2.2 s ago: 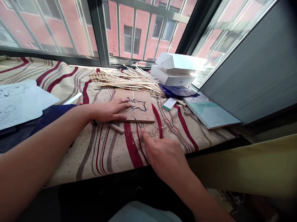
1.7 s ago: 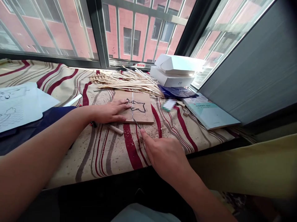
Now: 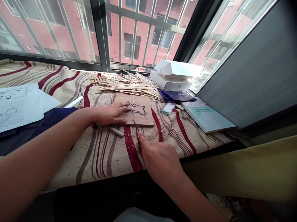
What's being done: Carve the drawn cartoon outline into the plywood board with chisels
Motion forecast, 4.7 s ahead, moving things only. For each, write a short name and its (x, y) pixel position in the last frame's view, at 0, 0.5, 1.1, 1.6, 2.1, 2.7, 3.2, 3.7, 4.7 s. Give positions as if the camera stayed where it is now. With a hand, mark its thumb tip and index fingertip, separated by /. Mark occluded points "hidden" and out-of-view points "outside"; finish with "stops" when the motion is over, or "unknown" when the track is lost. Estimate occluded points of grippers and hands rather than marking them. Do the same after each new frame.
thin metal chisel with dark handle: (137, 129) (139, 129) (139, 130) (137, 128) (137, 129) (141, 135) (140, 131) (139, 130) (138, 128)

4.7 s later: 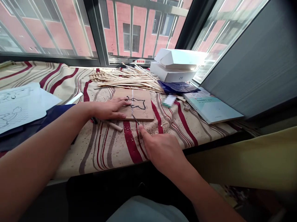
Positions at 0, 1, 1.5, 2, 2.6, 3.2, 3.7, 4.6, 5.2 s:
thin metal chisel with dark handle: (138, 123) (137, 122) (138, 123) (138, 123) (141, 129) (140, 125) (140, 127) (143, 89) (140, 102)
left hand: (128, 119)/(132, 105) (129, 120)/(131, 106) (128, 119)/(131, 106) (129, 120)/(132, 106) (128, 119)/(131, 106) (127, 120)/(132, 106) (129, 120)/(132, 106) (123, 124)/(129, 104) (124, 125)/(130, 104)
right hand: (154, 145)/(142, 130) (153, 145)/(141, 129) (152, 143)/(142, 129) (153, 143)/(142, 129) (153, 147)/(141, 131) (155, 144)/(143, 130) (155, 142)/(144, 130) (141, 81)/(148, 83) (139, 87)/(142, 93)

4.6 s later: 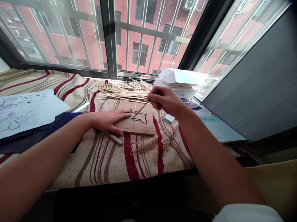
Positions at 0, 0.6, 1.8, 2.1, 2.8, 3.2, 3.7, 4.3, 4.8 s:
thin metal chisel with dark handle: (146, 104) (142, 114) (144, 113) (143, 114) (145, 119) (145, 120) (143, 121) (144, 121) (146, 117)
right hand: (144, 97)/(151, 99) (142, 100)/(145, 106) (142, 101)/(147, 107) (142, 101)/(148, 107) (148, 116)/(148, 117) (146, 117)/(152, 119) (145, 119)/(151, 121) (146, 117)/(153, 119) (146, 117)/(153, 118)

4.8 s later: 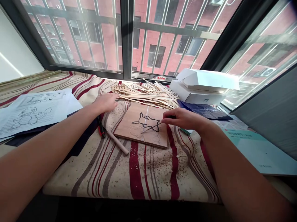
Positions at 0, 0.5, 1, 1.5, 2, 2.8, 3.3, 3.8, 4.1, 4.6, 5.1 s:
thin metal chisel with dark handle: (157, 125) (156, 127) (154, 126) (151, 117) stops
thin metal chisel with dark handle: hidden hidden (143, 99) (148, 107) (154, 131) (155, 128) stops
left hand: (116, 103)/(118, 98) (113, 96)/(113, 97) (127, 98)/(127, 95) (132, 104)/(133, 102) (137, 115)/(139, 109) (135, 124)/(139, 117) stops
right hand: (158, 124)/(166, 126) (159, 124)/(166, 126) (156, 124)/(161, 127) (162, 111)/(154, 107) (156, 128)/(165, 132) (157, 126)/(164, 127) (156, 126)/(162, 128) stops

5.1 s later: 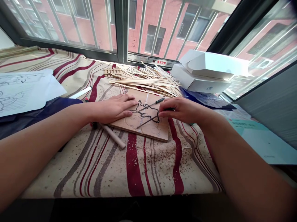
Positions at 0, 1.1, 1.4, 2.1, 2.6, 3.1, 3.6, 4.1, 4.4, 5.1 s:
thin metal chisel with dark handle: (155, 117) (158, 127) (157, 132) (156, 141) (153, 142) (152, 142) (155, 137) (155, 138) (154, 138) (158, 141)
right hand: (157, 116)/(165, 118) (168, 127)/(160, 127) (166, 135)/(160, 135) (164, 144)/(164, 156) (167, 146)/(164, 154) (169, 150)/(162, 153) (167, 139)/(164, 143) (172, 144)/(164, 148) (171, 145)/(163, 149) (170, 143)/(163, 145)

